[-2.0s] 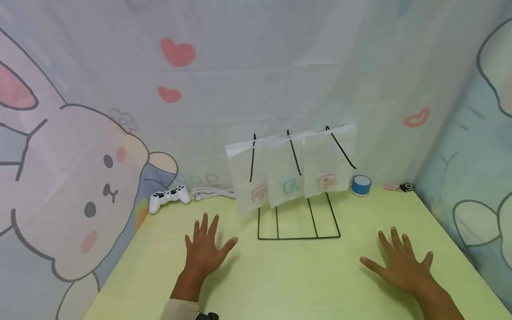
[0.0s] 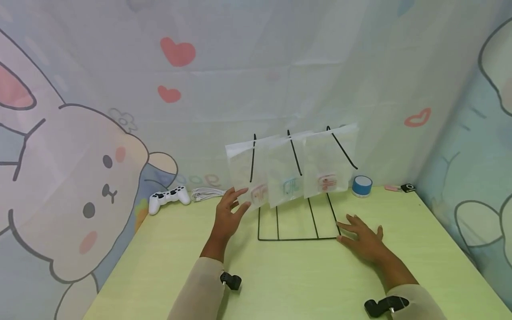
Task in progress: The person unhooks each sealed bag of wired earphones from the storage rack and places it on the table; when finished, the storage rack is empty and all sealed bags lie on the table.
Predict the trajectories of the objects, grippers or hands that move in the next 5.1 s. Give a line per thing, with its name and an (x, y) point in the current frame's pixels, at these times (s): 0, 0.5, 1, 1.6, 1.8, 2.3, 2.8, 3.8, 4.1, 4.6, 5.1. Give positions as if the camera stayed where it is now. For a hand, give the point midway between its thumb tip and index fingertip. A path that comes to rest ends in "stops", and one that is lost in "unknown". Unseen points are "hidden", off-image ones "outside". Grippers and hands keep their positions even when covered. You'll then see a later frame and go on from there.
clear zip bag with pink earphones: (248, 177) (248, 178) (248, 179) (249, 184) (249, 187) (248, 192) (247, 198) (245, 207) (244, 208) (245, 211) (248, 215)
left hand: (248, 194) (250, 187) (249, 185) (247, 189) (245, 190) (241, 194) (239, 198) (236, 205) (235, 206) (236, 209) (238, 213)

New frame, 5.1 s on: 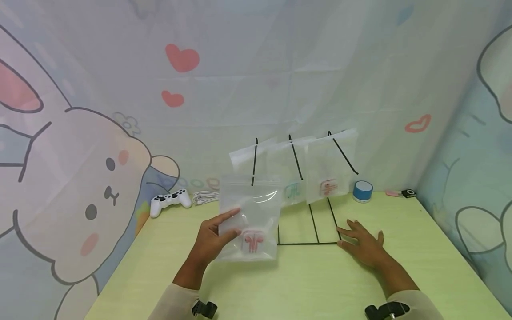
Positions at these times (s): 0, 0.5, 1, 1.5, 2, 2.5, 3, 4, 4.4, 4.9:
clear zip bag with pink earphones: (250, 219) (251, 222) (251, 223) (250, 229) (244, 229) (233, 230) (217, 234) (203, 238) (208, 234) (222, 232)
left hand: (239, 216) (239, 221) (239, 223) (238, 226) (234, 225) (224, 225) (212, 226) (198, 229) (202, 225) (218, 224)

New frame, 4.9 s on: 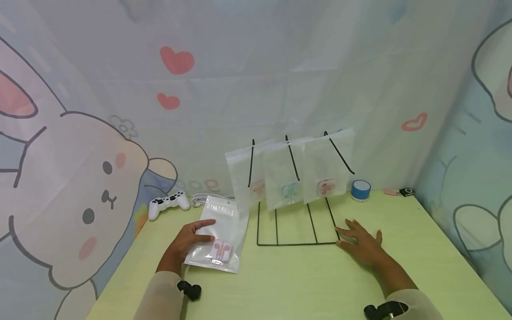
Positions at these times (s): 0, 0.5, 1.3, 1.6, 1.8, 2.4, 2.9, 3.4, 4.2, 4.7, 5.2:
clear zip bag with pink earphones: (220, 234) (227, 237) (230, 239) (231, 238) (229, 247) stops
left hand: (216, 225) (223, 228) (224, 231) (223, 230) (222, 227) (228, 215) (235, 206) (244, 195) (253, 189) (250, 189) (245, 194)

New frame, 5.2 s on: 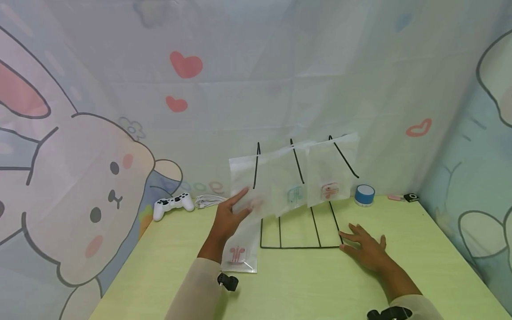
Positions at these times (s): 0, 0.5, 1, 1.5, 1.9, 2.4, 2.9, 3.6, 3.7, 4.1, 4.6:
white zip bag with pink earphones: (251, 188) (250, 194) (250, 199) (248, 205) (246, 211) (244, 218) (244, 224) (246, 230) (246, 230) (246, 234) (231, 234)
left hand: (249, 196) (244, 201) (242, 205) (239, 209) (237, 215) (235, 221) (236, 226) (235, 233) (235, 233) (233, 236) (220, 230)

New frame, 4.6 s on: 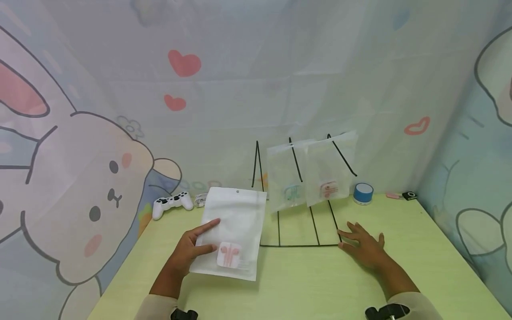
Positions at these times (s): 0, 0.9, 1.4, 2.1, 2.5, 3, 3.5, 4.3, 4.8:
white zip bag with pink earphones: (230, 233) (213, 232) (205, 235) stops
left hand: (220, 229) (205, 227) (198, 229) (198, 230) (198, 231) (196, 232) (197, 234) (208, 222) unknown

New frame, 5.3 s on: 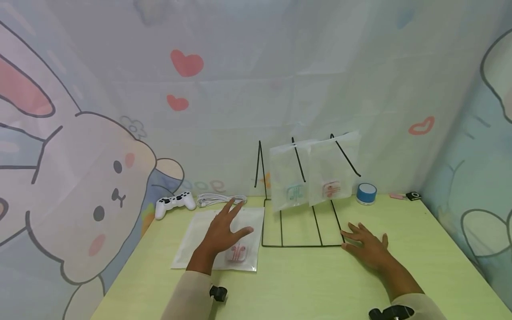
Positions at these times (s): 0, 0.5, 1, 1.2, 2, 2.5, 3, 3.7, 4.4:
clear zip bag with blue earphones: (290, 176) (290, 176) (290, 176) (290, 176) (294, 180) (291, 186) (291, 196) (293, 204) (295, 212)
left hand: (247, 211) (265, 204) (276, 195) (279, 194) (290, 191) (287, 195) (282, 199) (282, 207) (284, 214)

